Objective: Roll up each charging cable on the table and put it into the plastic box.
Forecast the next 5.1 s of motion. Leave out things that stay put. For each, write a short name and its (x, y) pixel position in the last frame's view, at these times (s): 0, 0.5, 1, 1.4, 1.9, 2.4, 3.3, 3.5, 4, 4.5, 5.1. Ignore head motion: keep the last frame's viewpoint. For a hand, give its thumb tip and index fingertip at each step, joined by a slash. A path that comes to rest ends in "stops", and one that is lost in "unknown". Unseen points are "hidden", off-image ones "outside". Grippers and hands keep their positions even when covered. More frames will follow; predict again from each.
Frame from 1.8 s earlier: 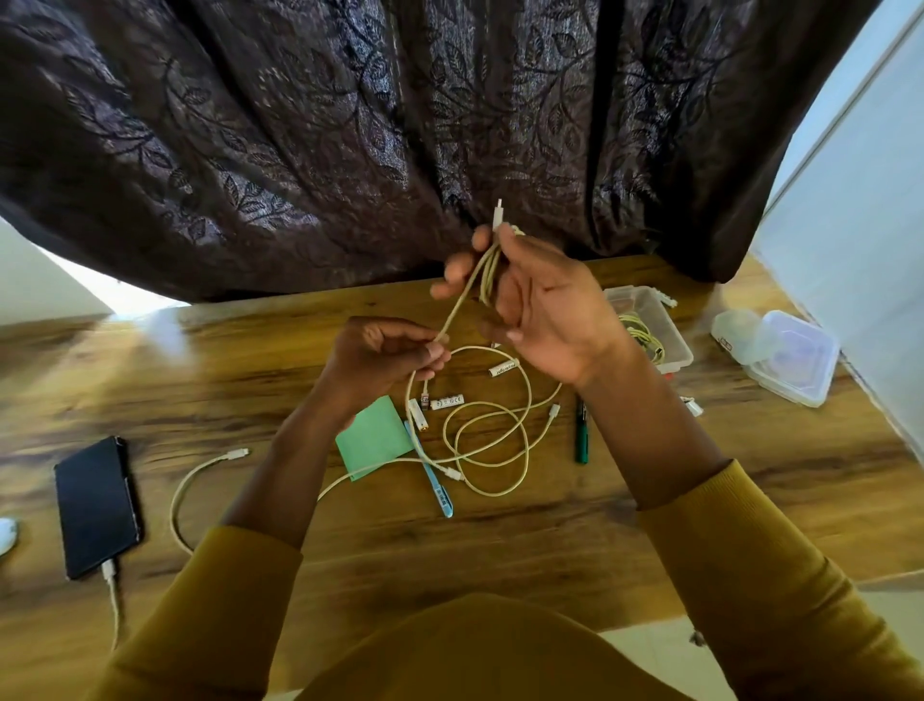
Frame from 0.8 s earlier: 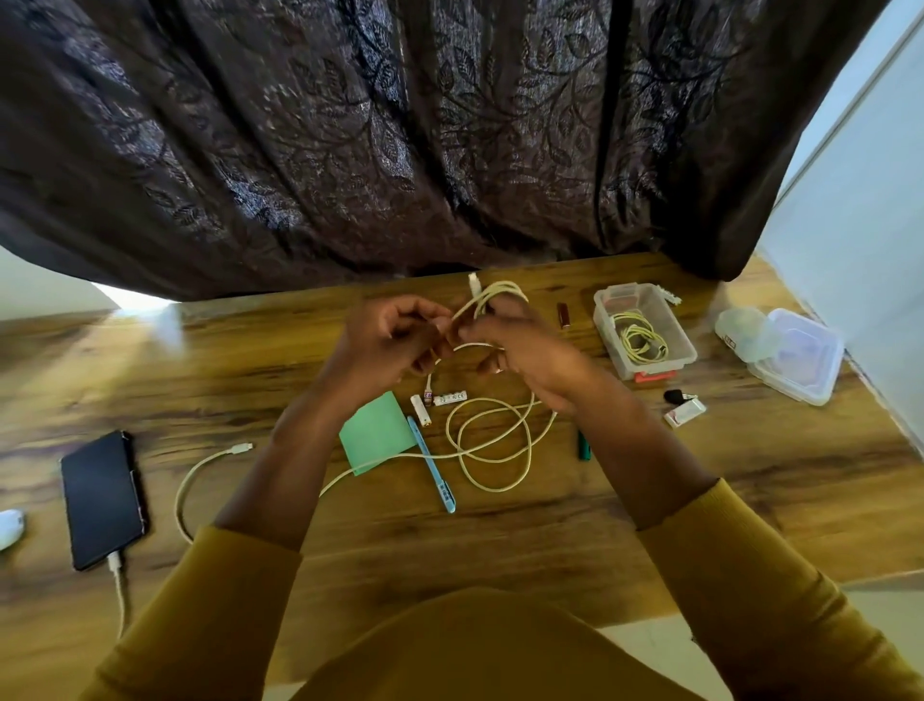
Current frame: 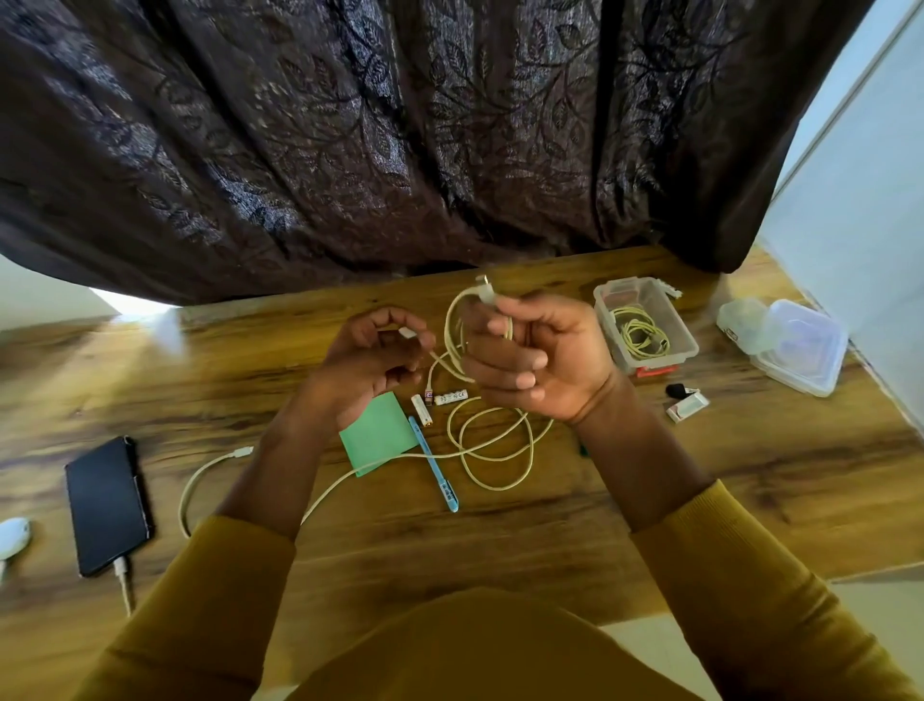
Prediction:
pale yellow charging cable: (466, 335) (465, 356) (473, 350) (471, 352) (475, 351) (460, 340) (454, 345) (449, 339) (458, 327) (443, 321) (439, 318)
left hand: (430, 354)/(431, 336) (441, 316)/(458, 316) (451, 349)/(464, 322) (455, 354)/(471, 329) (453, 344)/(467, 332) (435, 335)/(437, 322) (439, 344)/(445, 338) (426, 338)/(428, 331) (430, 327)/(428, 314) (419, 317)/(413, 303) (413, 315)/(404, 303)
right hand: (476, 309)/(487, 330) (471, 341)/(484, 361) (492, 326)/(503, 347) (488, 324)/(503, 352) (484, 311)/(490, 357) (492, 287)/(460, 318) (454, 308)/(451, 285) (468, 301)/(476, 280) (492, 297)/(506, 300) (468, 306)/(465, 317) (448, 337)/(459, 315)

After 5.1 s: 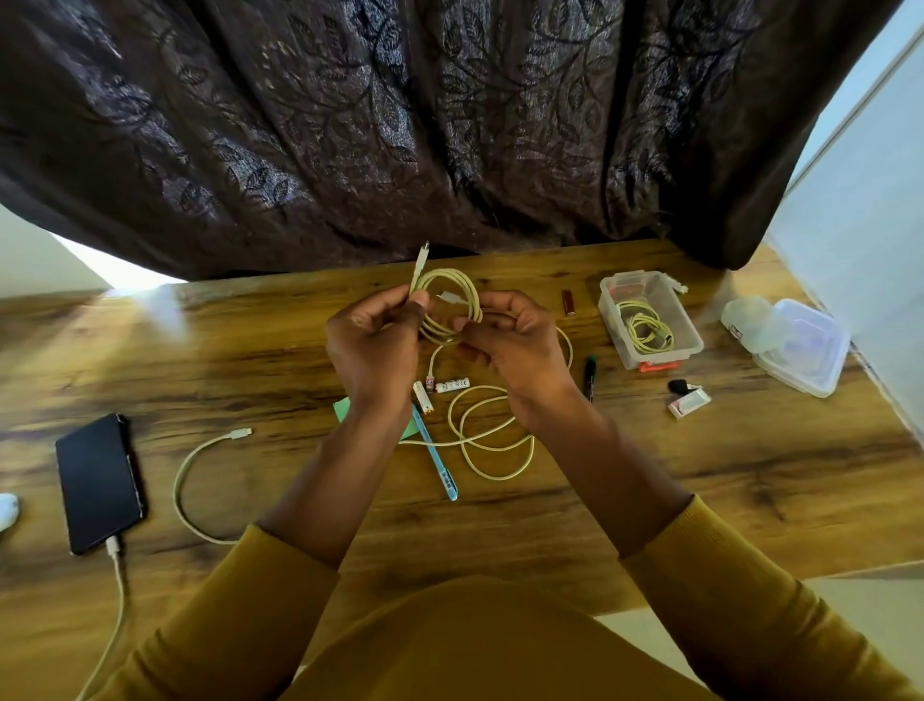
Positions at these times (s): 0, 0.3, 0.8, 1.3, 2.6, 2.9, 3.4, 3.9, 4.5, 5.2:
pale yellow charging cable: (448, 305) (445, 303) (445, 297) (460, 309) (457, 321) (453, 326) (462, 322) (468, 328) (465, 324) (465, 296)
left hand: (420, 301)/(411, 288) (423, 295)/(411, 284) (422, 300)/(425, 290) (432, 321)/(438, 314) (424, 315)/(445, 318) (422, 325)/(445, 323) (453, 312)/(456, 318) (457, 342)/(472, 335) (457, 313)/(459, 327) (395, 278)/(414, 280)
right hand: (456, 324)/(467, 303) (466, 326)/(478, 307) (465, 315)/(462, 303) (479, 320)/(480, 276) (480, 299)/(472, 283) (473, 303)/(463, 284) (483, 299)/(476, 282) (491, 294)/(483, 282) (489, 299)/(487, 286) (505, 280)/(508, 271)

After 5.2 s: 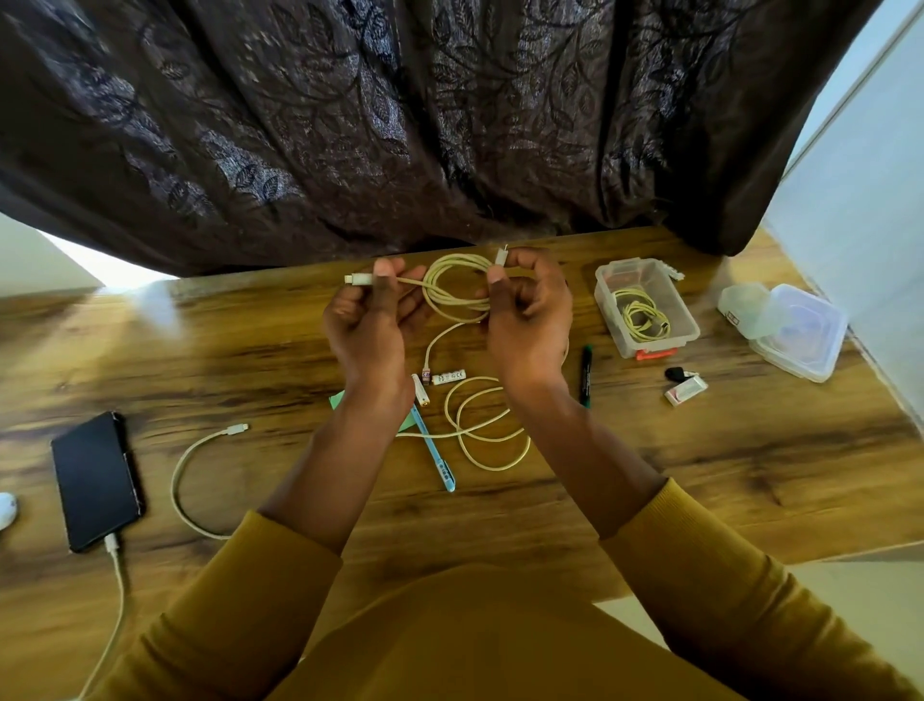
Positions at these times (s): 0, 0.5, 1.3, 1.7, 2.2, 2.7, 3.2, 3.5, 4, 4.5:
pale yellow charging cable: (458, 286) (449, 307) (464, 321) (488, 324) (568, 334) (647, 301) (635, 296) stops
left hand: (387, 269)/(406, 271) (413, 289)/(416, 294) (463, 317)/(451, 290) (473, 305)/(471, 288) (546, 330)/(551, 314) (623, 304)/(624, 283) (608, 304)/(620, 280) (625, 312)/(617, 297) (586, 336)/(586, 308) (451, 432)/(452, 400)
right hand: (497, 269)/(500, 260) (478, 286)/(479, 272) (492, 302)/(494, 288) (507, 313)/(508, 291) (594, 332)/(590, 313) (671, 301)/(667, 287) (652, 304)/(653, 285) (635, 318)/(635, 301) (620, 318)/(616, 296) (502, 415)/(491, 396)

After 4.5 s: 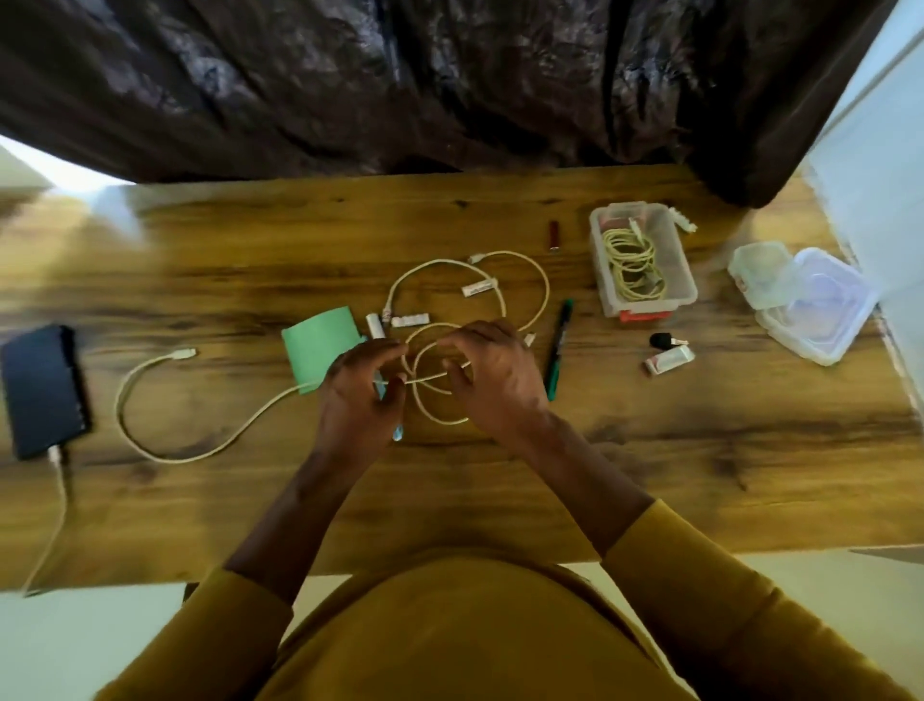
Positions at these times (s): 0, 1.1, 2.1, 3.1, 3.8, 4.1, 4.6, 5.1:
pale yellow charging cable: (300, 387) (283, 407) (326, 446) (454, 343) (447, 336) (456, 339) (445, 290) (433, 321)
left hand: (400, 380)/(405, 347) (171, 378)/(182, 350) (287, 347)/(305, 315) (437, 355)/(457, 344) (421, 334)/(428, 327) (437, 338)/(444, 334) (414, 244)/(413, 258) (434, 237)/(437, 247)
right hand: (456, 368)/(446, 346) (251, 386)/(253, 367) (297, 340)/(262, 352) (490, 245)/(457, 215) (532, 273)/(505, 250) (482, 264)/(453, 253) (449, 276)/(413, 337) (407, 335)/(370, 325)

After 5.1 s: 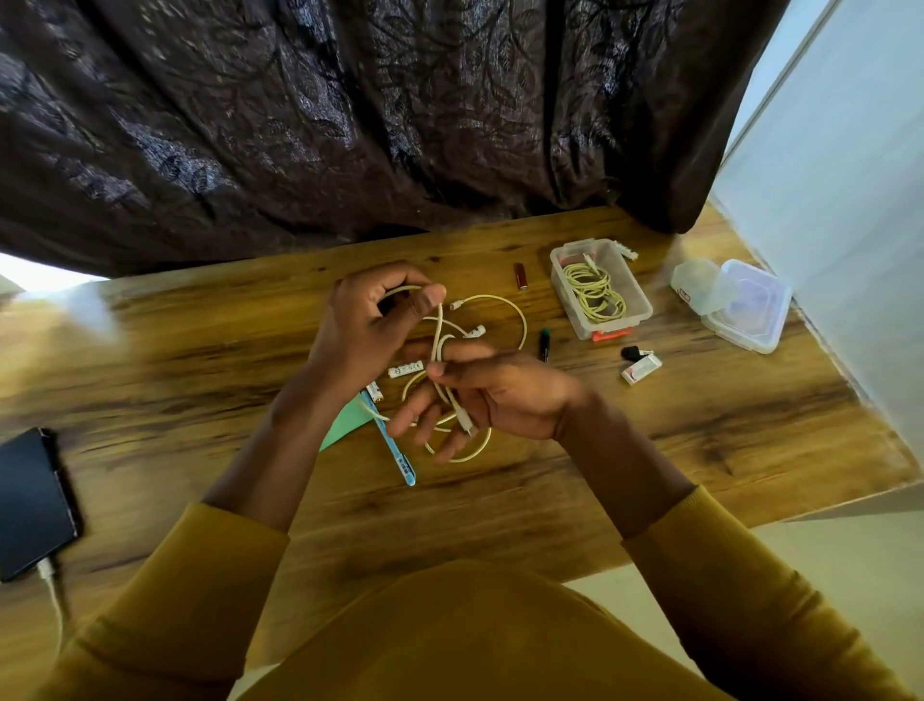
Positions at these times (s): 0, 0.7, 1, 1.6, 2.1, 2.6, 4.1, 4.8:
pale yellow charging cable: (440, 361) (496, 301) (491, 316) (484, 323) (496, 304) (484, 309) (482, 336) (502, 299)
left hand: (437, 287)/(438, 296) (463, 356)/(468, 375) (449, 345)/(469, 341) (440, 283)/(447, 297) (470, 353)/(462, 368) (442, 285)/(457, 277) (450, 284)/(444, 304) (461, 340)/(477, 347)
right hand: (428, 374)/(388, 372) (499, 257)/(455, 217) (469, 297)/(436, 273) (466, 312)/(450, 353) (485, 273)/(440, 265) (459, 313)/(442, 338) (463, 309)/(461, 361) (511, 245)/(485, 263)

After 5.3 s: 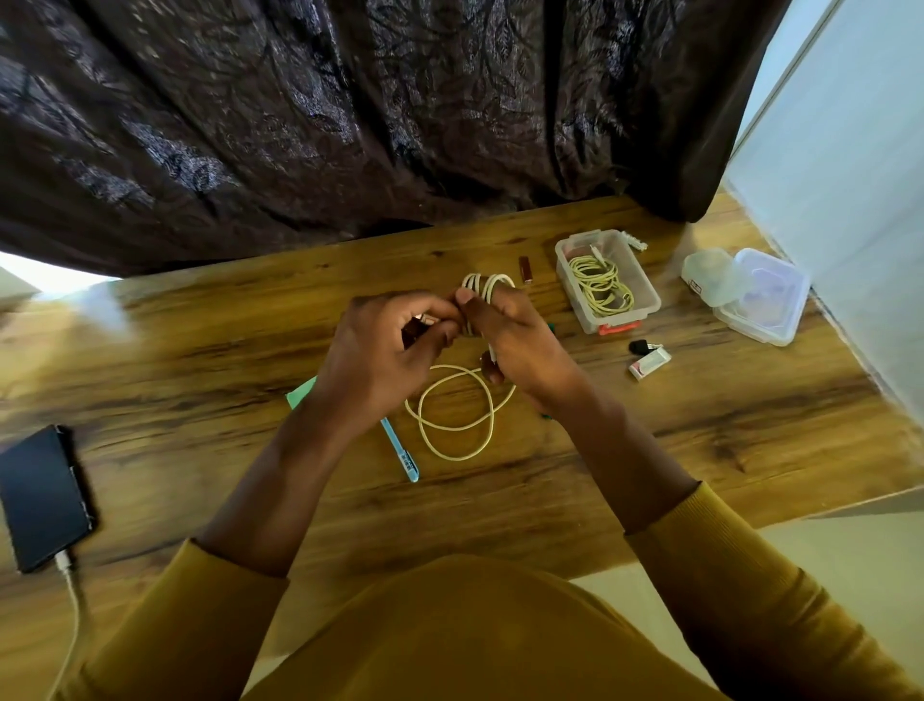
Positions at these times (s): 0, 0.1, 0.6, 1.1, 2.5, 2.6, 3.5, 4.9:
pale yellow charging cable: (482, 299) (479, 303) (469, 340) (460, 343) (429, 335) (429, 346) (432, 335) (445, 334)
left hand: (449, 324)/(460, 309) (450, 322)/(452, 302) (447, 311)/(471, 291) (441, 291)/(435, 309) (408, 269)/(416, 296) (436, 287)/(428, 323) (431, 306)/(412, 340) (437, 296)/(441, 332)
right hand: (466, 288)/(444, 316) (466, 292)/(453, 328) (448, 306)/(433, 360) (447, 293)/(427, 348) (436, 323)/(421, 314) (436, 328)/(422, 325) (440, 324)/(447, 321) (441, 322)/(453, 304)

